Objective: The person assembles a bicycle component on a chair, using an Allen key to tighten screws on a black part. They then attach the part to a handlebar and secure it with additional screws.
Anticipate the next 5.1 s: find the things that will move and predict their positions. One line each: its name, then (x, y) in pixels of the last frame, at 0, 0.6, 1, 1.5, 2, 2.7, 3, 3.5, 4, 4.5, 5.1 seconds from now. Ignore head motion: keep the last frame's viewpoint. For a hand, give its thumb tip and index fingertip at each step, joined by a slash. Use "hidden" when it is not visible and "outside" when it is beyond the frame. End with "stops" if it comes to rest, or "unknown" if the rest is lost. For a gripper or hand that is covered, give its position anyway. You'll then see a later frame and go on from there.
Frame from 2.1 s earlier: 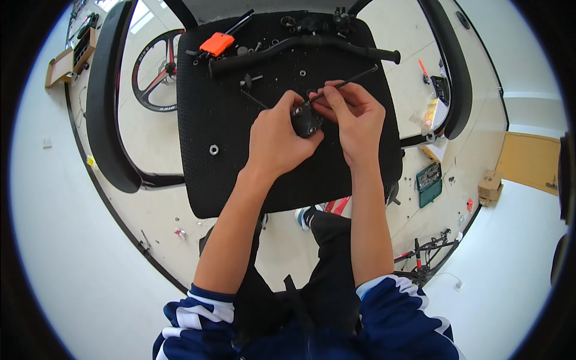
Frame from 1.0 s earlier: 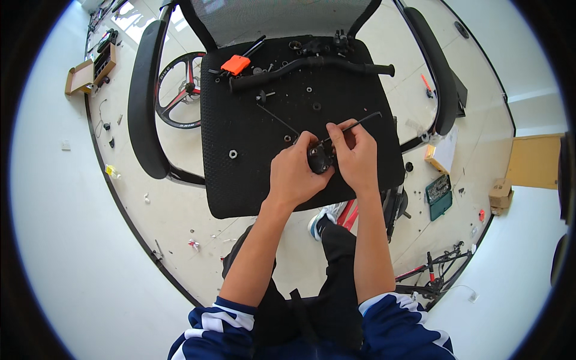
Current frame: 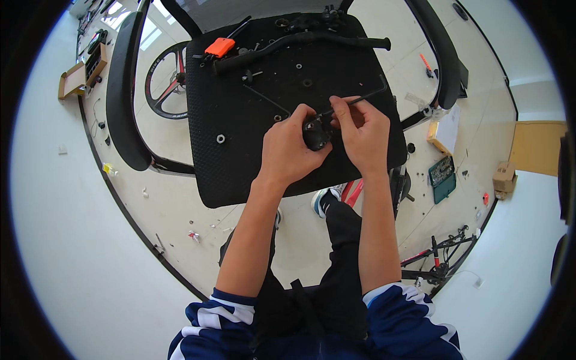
black bicycle stem clamp: (316, 132) (315, 133) (298, 123) (293, 118) (300, 121) (297, 118) (300, 119) (302, 121) (310, 126) (311, 127) (317, 132)
long black Allen key: (356, 100) (359, 104) (349, 113) (342, 110) (339, 103) (343, 107) (345, 109) (348, 116) (345, 109) (344, 106) (349, 112)
left hand: (325, 144)/(315, 121) (324, 144)/(313, 121) (310, 132)/(294, 112) (305, 124)/(284, 109) (312, 131)/(295, 112) (303, 126)/(289, 111) (307, 128)/(292, 111) (306, 128)/(292, 113) (319, 132)/(304, 118) (318, 135)/(304, 119) (321, 141)/(310, 122)
right hand: (334, 101)/(334, 107) (339, 108)/(336, 104) (322, 121)/(320, 119) (313, 118)/(313, 107) (318, 119)/(314, 98) (318, 118)/(319, 121) (320, 112)/(320, 118) (323, 127)/(325, 124) (322, 117)/(319, 111) (318, 113)/(319, 108) (323, 113)/(324, 107)

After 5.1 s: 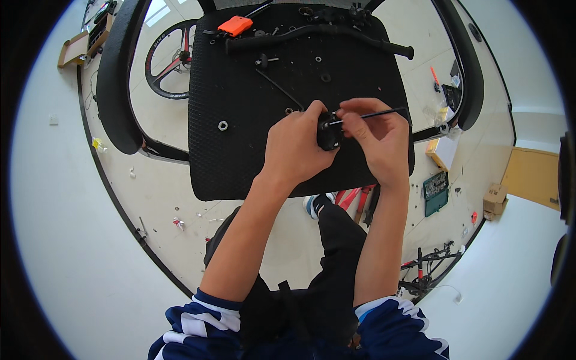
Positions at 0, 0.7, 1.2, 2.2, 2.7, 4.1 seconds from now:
black bicycle stem clamp: (328, 131) (327, 130) (323, 124) (332, 154) (332, 140) (333, 141)
long black Allen key: (371, 115) (373, 109) (365, 110) (370, 104) stops
left hand: (331, 141)/(323, 119) (329, 140)/(321, 117) (322, 132)/(312, 113) (351, 181)/(351, 150) (343, 157)/(334, 125) (356, 167)/(343, 127)

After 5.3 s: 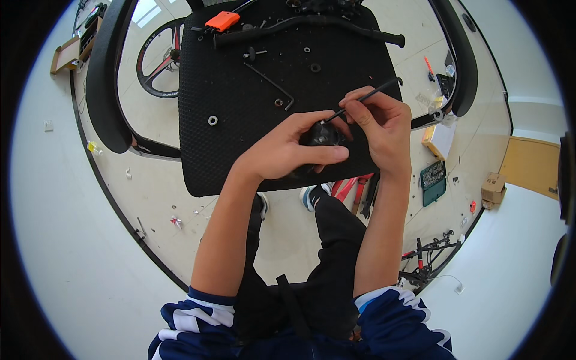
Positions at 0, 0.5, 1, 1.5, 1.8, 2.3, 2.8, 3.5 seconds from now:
black bicycle stem clamp: (322, 138) (321, 132) (317, 133) (326, 141) (319, 136) (322, 132) (317, 127) (322, 133)
left hand: (348, 152)/(348, 132) (348, 152)/(344, 127) (333, 150)/(326, 120) (345, 163)/(341, 136) (333, 149)/(328, 123) (337, 145)/(331, 118) (334, 134)/(324, 107) (337, 145)/(330, 115)
right hand: (346, 104)/(343, 102) (346, 96)/(343, 90) (339, 102)/(338, 89) (359, 103)/(350, 88) (351, 105)/(347, 108) (346, 102)/(342, 95) (341, 98)/(342, 82) (359, 101)/(354, 66)

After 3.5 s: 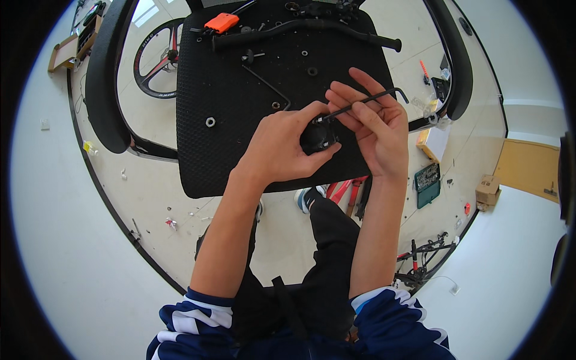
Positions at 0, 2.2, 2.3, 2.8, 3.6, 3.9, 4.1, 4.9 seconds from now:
black bicycle stem clamp: (318, 136) (303, 111) (302, 111) (302, 110) (310, 121) stops
long black Allen key: (364, 101) (370, 92) (363, 92) (356, 93) (366, 88) (365, 88) (360, 88) (357, 90)
left hand: (332, 147)/(326, 119) (321, 118)/(311, 90) (322, 118)/(311, 91) (321, 116)/(309, 90) (324, 134)/(320, 103) (325, 140)/(325, 110) (326, 137)/(323, 106) (327, 133)/(323, 107)
right hand: (355, 105)/(351, 70) (385, 82)/(371, 81) (386, 82)/(371, 80) (339, 94)/(347, 79) (368, 81)/(365, 70) (367, 80)/(368, 71) (355, 84)/(357, 74) (357, 94)/(358, 75)

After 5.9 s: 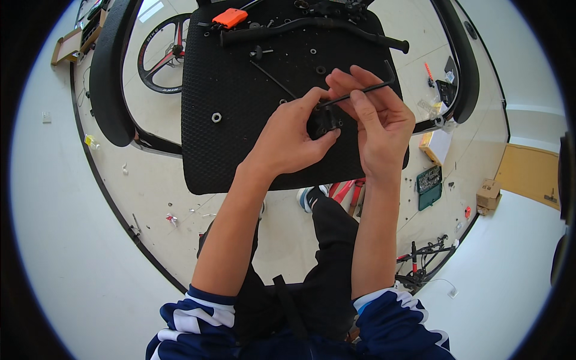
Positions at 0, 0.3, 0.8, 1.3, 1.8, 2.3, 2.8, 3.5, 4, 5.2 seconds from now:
black bicycle stem clamp: (323, 121) (324, 123) (323, 120) (323, 124) (320, 119) (318, 117) (322, 118) (320, 116) (316, 115) (313, 111)
long black Allen key: (360, 92) (362, 95) (363, 99) (367, 101) (368, 109) (362, 119) (368, 105) (372, 116) (368, 111) (376, 92)
left hand: (335, 134)/(331, 106) (336, 137)/(334, 108) (335, 134)/(333, 107) (334, 136)/(334, 108) (333, 131)/(330, 106) (332, 130)/(328, 102) (335, 130)/(329, 103) (334, 129)/(328, 102) (334, 128)/(328, 102) (329, 123)/(325, 93)
right hand: (354, 92)/(351, 66) (359, 94)/(353, 65) (335, 94)/(338, 96) (339, 107)/(338, 103) (340, 123)/(338, 120) (339, 126)/(334, 107) (345, 115)/(345, 114) (343, 121)/(346, 123) (343, 121)/(342, 115) (358, 101)/(356, 92)

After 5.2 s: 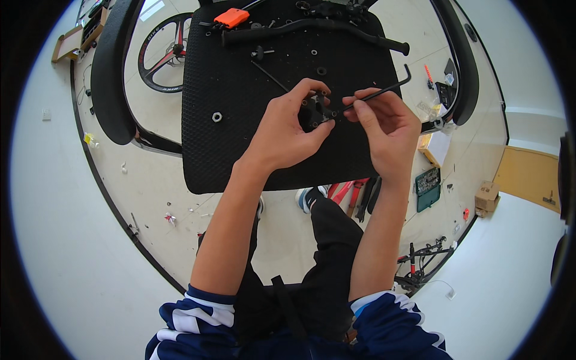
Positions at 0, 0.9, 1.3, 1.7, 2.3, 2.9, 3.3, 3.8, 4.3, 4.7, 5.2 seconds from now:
black bicycle stem clamp: (314, 112) (313, 107) (312, 107) (306, 99) (308, 103) (312, 106) stops
long black Allen key: (376, 94) (367, 94) (367, 92) (366, 97) (374, 89) (371, 91) (363, 84) (367, 87) (369, 91) (362, 92) (370, 90)
left hand: (329, 123)/(326, 94) (329, 119)/(321, 91) (329, 120)/(322, 91) (325, 109)/(314, 83) (327, 111)/(316, 85) (331, 116)/(322, 89) stops
right hand: (358, 103)/(357, 93) (344, 102)/(350, 79) (353, 98)/(352, 71) (367, 104)/(356, 94) (374, 86)/(368, 79) (348, 95)/(357, 84) (348, 92)/(351, 75) (348, 94)/(352, 70) (340, 99)/(343, 87) (341, 99)/(344, 70) (347, 98)/(347, 88)

